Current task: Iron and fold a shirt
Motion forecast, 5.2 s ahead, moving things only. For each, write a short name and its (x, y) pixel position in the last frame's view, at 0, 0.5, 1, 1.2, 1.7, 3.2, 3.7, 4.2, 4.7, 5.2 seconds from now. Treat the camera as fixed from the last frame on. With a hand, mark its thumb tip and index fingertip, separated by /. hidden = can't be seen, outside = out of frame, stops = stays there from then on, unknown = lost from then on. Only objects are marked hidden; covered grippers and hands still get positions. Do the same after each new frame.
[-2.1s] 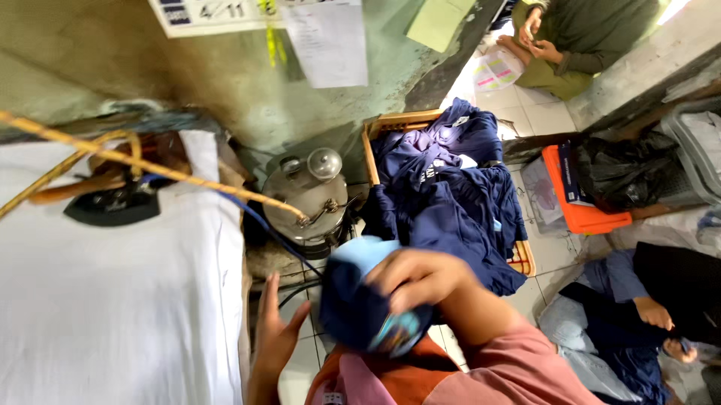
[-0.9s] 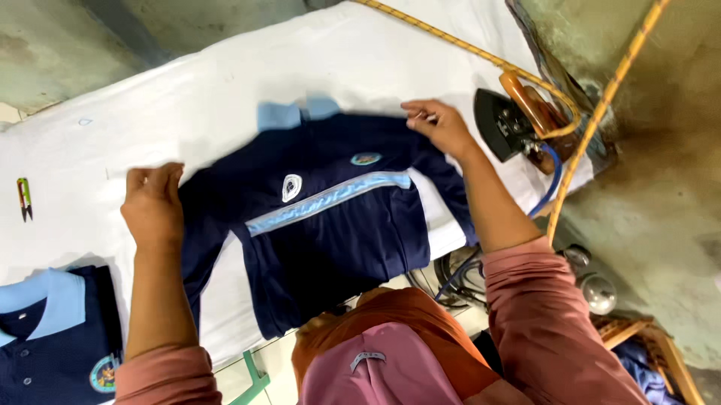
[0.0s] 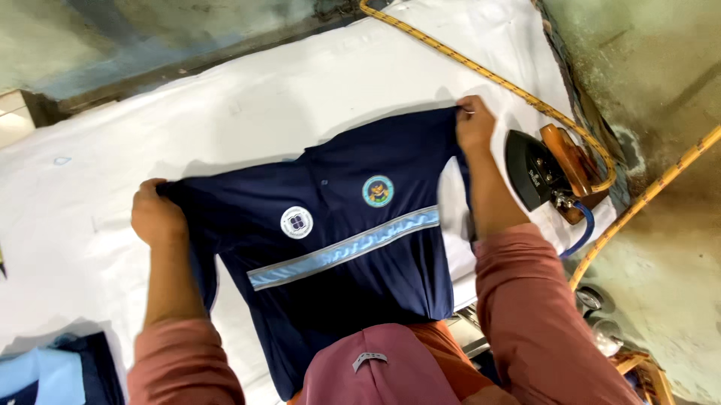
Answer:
black steam iron with wooden handle: (543, 169) (543, 169) (543, 169) (543, 169) (543, 169) (543, 169) (543, 169) (543, 169) (535, 163) (465, 240)
left hand: (158, 193)/(161, 185) (250, 246)/(229, 223) (278, 344)/(259, 350) (256, 357)/(244, 366) (272, 278)/(248, 264) (433, 238)/(446, 219) (443, 251)/(445, 210) (434, 229)/(439, 212) (415, 215)/(434, 215) (405, 209)/(435, 200)
right hand: (462, 108)/(458, 103) (400, 189)/(407, 162) (443, 307)/(453, 305) (459, 308)/(463, 313) (433, 225)/(435, 223) (463, 225)/(441, 211) (441, 253)/(447, 228) (449, 232)/(449, 224) (544, 164)/(565, 145) (487, 247)/(476, 203)

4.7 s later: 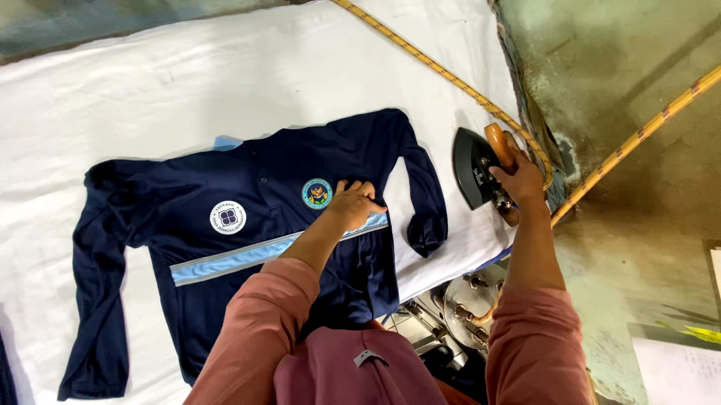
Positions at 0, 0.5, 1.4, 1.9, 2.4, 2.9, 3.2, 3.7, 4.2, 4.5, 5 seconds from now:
navy long-sleeved polo shirt with light blue collar: (279, 250) (279, 250) (284, 259) (281, 266) (278, 260) (278, 260) (278, 260) (278, 260) (278, 260) (278, 260) (274, 256)
black steam iron with wooden handle: (484, 166) (408, 237) (358, 236) (306, 248) (219, 268) (217, 272) (349, 220) (368, 241) (353, 245) (448, 200) (505, 168)
left hand: (364, 210)/(383, 211) (353, 203)/(383, 195) (171, 267)/(154, 279) (166, 270)/(151, 280) (184, 315)/(160, 317) (160, 296)/(155, 275) (209, 301)/(188, 277) (241, 348)/(230, 320) (200, 292)/(167, 266) (182, 306)/(158, 281) (105, 243)/(83, 221)
right hand: (491, 168)/(513, 151) (428, 245)/(421, 201) (374, 243)/(362, 227) (322, 260)/(309, 244) (227, 277)/(209, 260) (220, 278)/(220, 277) (365, 225)/(364, 218) (386, 246)/(382, 239) (364, 254)/(355, 218) (455, 208)/(491, 157) (508, 164)/(564, 138)

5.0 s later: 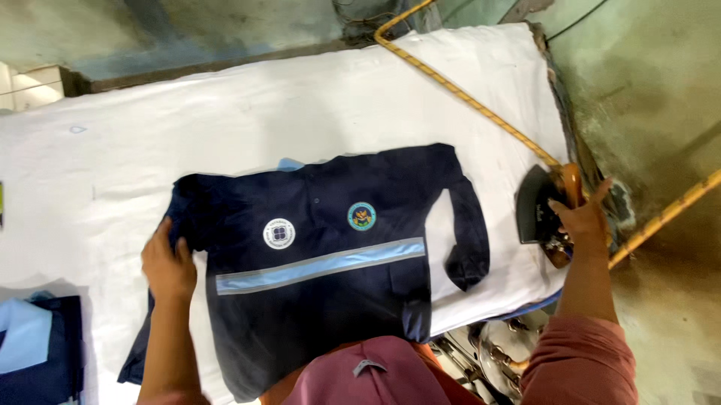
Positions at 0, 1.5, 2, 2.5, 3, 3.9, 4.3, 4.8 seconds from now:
navy long-sleeved polo shirt with light blue collar: (319, 268) (330, 322) (323, 319) (325, 320) (325, 326) (315, 322) (325, 319) (328, 308)
left hand: (180, 240)/(167, 220) (322, 278)/(323, 281) (318, 260)/(324, 256) (295, 245)/(308, 266) (304, 284)/(313, 277) (261, 254)/(267, 255) (279, 255)/(289, 248) (273, 271)/(275, 259)
right hand: (551, 201)/(612, 179) (367, 283)/(366, 272) (321, 278)/(335, 249) (358, 285)/(351, 272) (335, 238)/(329, 231) (336, 291)/(325, 277) (336, 264)/(326, 256) (356, 231)/(360, 228)

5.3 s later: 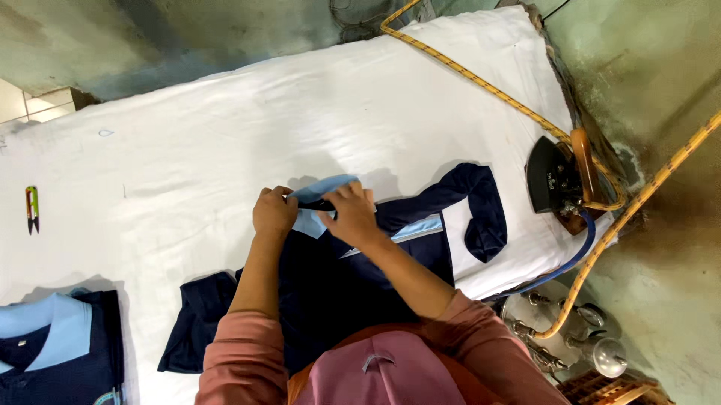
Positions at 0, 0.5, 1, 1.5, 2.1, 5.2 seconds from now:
navy long-sleeved polo shirt with light blue collar: (349, 281) (354, 268) (356, 292) (356, 303) (343, 310) (455, 171)
left hand: (291, 200)/(289, 196) (274, 209)/(269, 210) (245, 294)/(248, 297) (277, 329)/(273, 315) (242, 331)/(249, 319) outside
right hand: (322, 214)/(325, 201) (379, 187)/(371, 180) (440, 241)/(437, 241) (424, 269)/(418, 267) (418, 276)/(412, 265) (502, 356)/(491, 342)

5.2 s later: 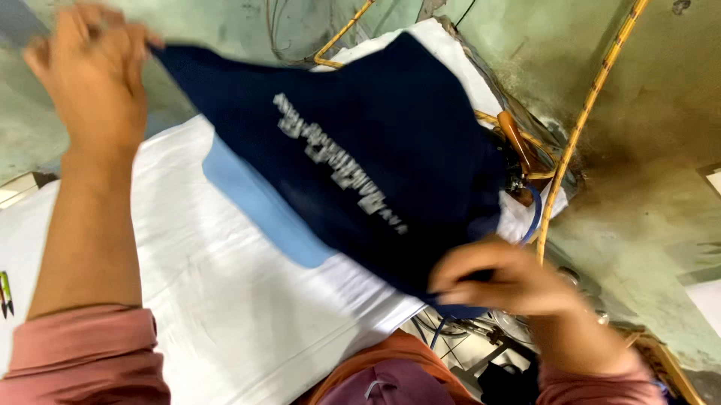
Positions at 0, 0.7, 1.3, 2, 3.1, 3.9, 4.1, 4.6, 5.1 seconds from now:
navy long-sleeved polo shirt with light blue collar: (377, 158) (292, 223) (279, 221) (287, 220) (305, 223) (293, 222) (290, 223) (311, 219) (311, 220)
left hand: (128, 45)/(153, 43) (99, 205)/(103, 203) (343, 323)/(346, 320) outside outside (299, 349)/(284, 337) (317, 347)/(302, 333) (217, 355)/(211, 342) (175, 317)/(183, 312)
right hand: (452, 297)/(441, 288) (208, 360)/(205, 355) (445, 216)/(450, 221) (453, 229)/(461, 231) (422, 233)/(428, 206) (448, 237)/(461, 240) (460, 237)/(465, 234) (428, 228)/(445, 209) (331, 227)/(332, 204)

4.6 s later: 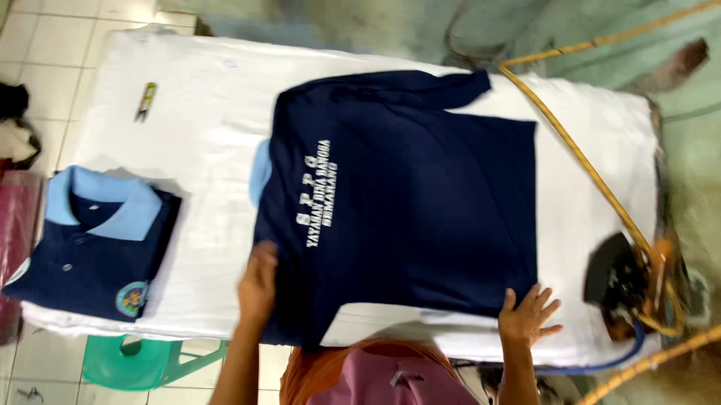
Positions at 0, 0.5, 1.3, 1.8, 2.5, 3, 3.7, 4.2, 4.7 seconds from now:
navy long-sleeved polo shirt with light blue collar: (400, 202) (403, 205) (399, 209) (403, 212) (394, 206) (378, 197) (396, 184) (390, 177) (396, 181)
left hand: (275, 262)/(275, 248) (259, 207)/(265, 206) (248, 141)/(254, 158) (250, 146)/(248, 163) (297, 134)/(291, 126) (298, 105)/(290, 107) (300, 78)/(281, 90) (304, 74)/(293, 71) (372, 113)/(372, 93)
right hand: (507, 288)/(534, 282) (422, 224)/(436, 205) (420, 222)/(433, 202) (421, 224)/(434, 203) (427, 217)/(436, 207) (463, 83)/(469, 83) (556, 123)/(547, 135) (544, 114)/(548, 132) (519, 137)/(531, 121)

